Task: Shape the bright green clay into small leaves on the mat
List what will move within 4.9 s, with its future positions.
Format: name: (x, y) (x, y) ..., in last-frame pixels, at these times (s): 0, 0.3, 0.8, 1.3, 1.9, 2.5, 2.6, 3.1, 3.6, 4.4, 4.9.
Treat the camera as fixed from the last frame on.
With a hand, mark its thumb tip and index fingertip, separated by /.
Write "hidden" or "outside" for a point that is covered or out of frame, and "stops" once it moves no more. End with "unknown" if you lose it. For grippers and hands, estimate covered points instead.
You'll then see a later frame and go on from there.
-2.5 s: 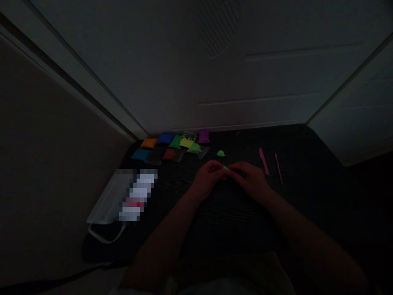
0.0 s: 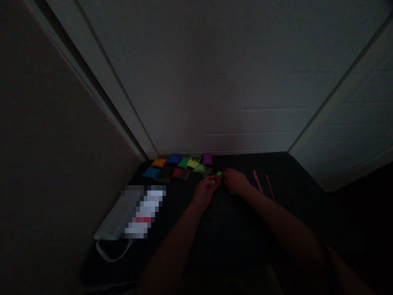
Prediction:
small bright green clay piece: (212, 182) (214, 181) (219, 186) (213, 180) (213, 183) (214, 186) (214, 186) (211, 182) (215, 180) (216, 183) (214, 185)
left hand: (214, 183)/(216, 178) (217, 182)/(218, 176) (220, 180)/(218, 186) (217, 176)/(216, 185) (212, 175)/(215, 187) (217, 178)/(219, 175) (216, 177)/(219, 177) (209, 174)/(217, 182) (219, 179)/(222, 181) (220, 180)/(222, 176) (217, 180)/(218, 181)
right hand: (224, 178)/(223, 178) (227, 177)/(223, 175) (238, 177)/(234, 175) (239, 178)/(235, 177) (239, 178)/(235, 177) (239, 178)/(235, 177) (239, 178)/(235, 177) (239, 179)/(235, 177) (239, 179)/(235, 178) (239, 179)/(235, 177) (225, 180)/(224, 175)

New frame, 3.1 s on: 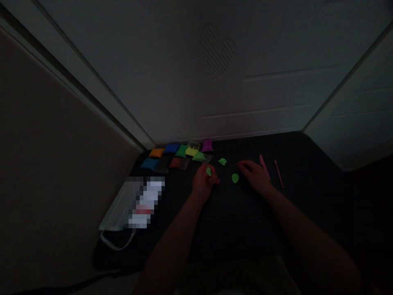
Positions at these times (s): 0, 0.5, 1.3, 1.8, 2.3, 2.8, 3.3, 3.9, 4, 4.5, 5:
irregular bright green clay lump: (222, 161) (222, 161) (222, 161) (222, 161) (221, 160) (221, 158) (217, 165) (218, 168) (221, 168) (221, 162) (221, 162)
left hand: (206, 163)/(215, 172) (218, 167)/(222, 170) (219, 169)/(222, 164) (216, 169)/(218, 169) (215, 169)/(217, 170) (215, 169)/(217, 167) (218, 168)/(219, 172) (218, 169)/(220, 171) (220, 170)/(222, 172) (217, 167)/(219, 172) (214, 167)/(218, 168)
right hand: (241, 166)/(237, 164) (241, 166)/(237, 165) (241, 166)/(237, 165) (226, 168)/(225, 162) (222, 164)/(223, 162) (223, 161)/(225, 162) (221, 171)/(219, 171) (221, 176)/(219, 178) (223, 168)/(221, 170) (221, 161)/(221, 163) (222, 164)/(221, 164)

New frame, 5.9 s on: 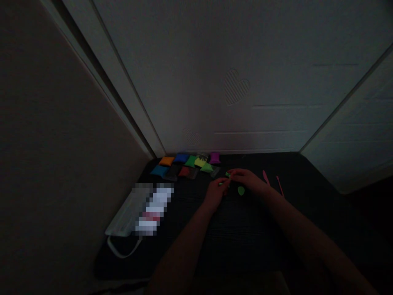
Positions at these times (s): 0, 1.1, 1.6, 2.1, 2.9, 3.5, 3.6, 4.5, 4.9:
small bright green clay piece: (220, 184) (227, 167) hidden hidden (234, 179) (238, 178) stops
left hand: (230, 181)/(231, 181) (235, 171)/(232, 171) (233, 173)/(233, 171) (237, 167)/(238, 174) (230, 172)/(240, 172) (238, 176)/(235, 169) (239, 178)/(235, 169) (238, 178)/(238, 173) (239, 178)/(241, 173)
right hand: (231, 177)/(231, 180) (249, 173)/(246, 174) (250, 172)/(246, 174) (249, 174)/(246, 173) (240, 185)/(234, 180) (240, 184)/(240, 171) (239, 186)/(236, 174) (244, 181)/(240, 177) (245, 179)/(242, 177)

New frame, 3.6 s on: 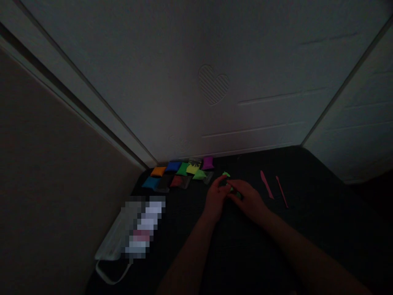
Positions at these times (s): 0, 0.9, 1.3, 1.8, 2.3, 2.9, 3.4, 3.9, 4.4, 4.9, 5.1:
small bright green clay piece: (231, 188) (230, 185) (231, 185) (228, 184) hidden hidden hidden (209, 183) (219, 182) (224, 185) (225, 185)
left hand: (230, 186)/(227, 176) (229, 186)/(229, 180) (230, 187)/(233, 180) (230, 186)/(231, 180) (239, 200)/(247, 190) (268, 230)/(277, 213) (233, 192)/(237, 194) (211, 186)/(211, 178) (219, 181)/(221, 177) (228, 185)/(227, 183) (224, 183)/(225, 180)
right hand: (231, 195)/(227, 182) (235, 190)/(231, 185) (237, 187)/(234, 185) (235, 190)/(228, 186) (247, 179)/(241, 176) (246, 180)/(242, 178) (244, 178)/(240, 176) (229, 154)/(224, 148) (233, 167)/(228, 163) (243, 178)/(238, 175) (241, 180)/(238, 178)

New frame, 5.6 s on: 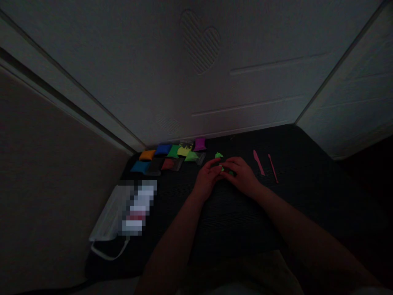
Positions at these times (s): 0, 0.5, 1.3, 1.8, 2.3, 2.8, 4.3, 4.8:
left hand: (221, 168)/(220, 160) (222, 170)/(220, 165) (221, 170)/(218, 162) (219, 168)/(219, 164) (220, 169)/(219, 163) (220, 170)/(219, 164) (214, 163)/(221, 165) (210, 161)/(219, 163)

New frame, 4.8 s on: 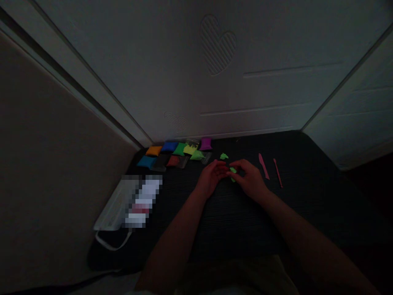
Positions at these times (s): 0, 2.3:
small bright green clay piece: (233, 170) (228, 230)
left hand: (216, 161)/(225, 163) (200, 197)/(219, 173)
right hand: (229, 173)/(229, 166) (241, 254)/(233, 179)

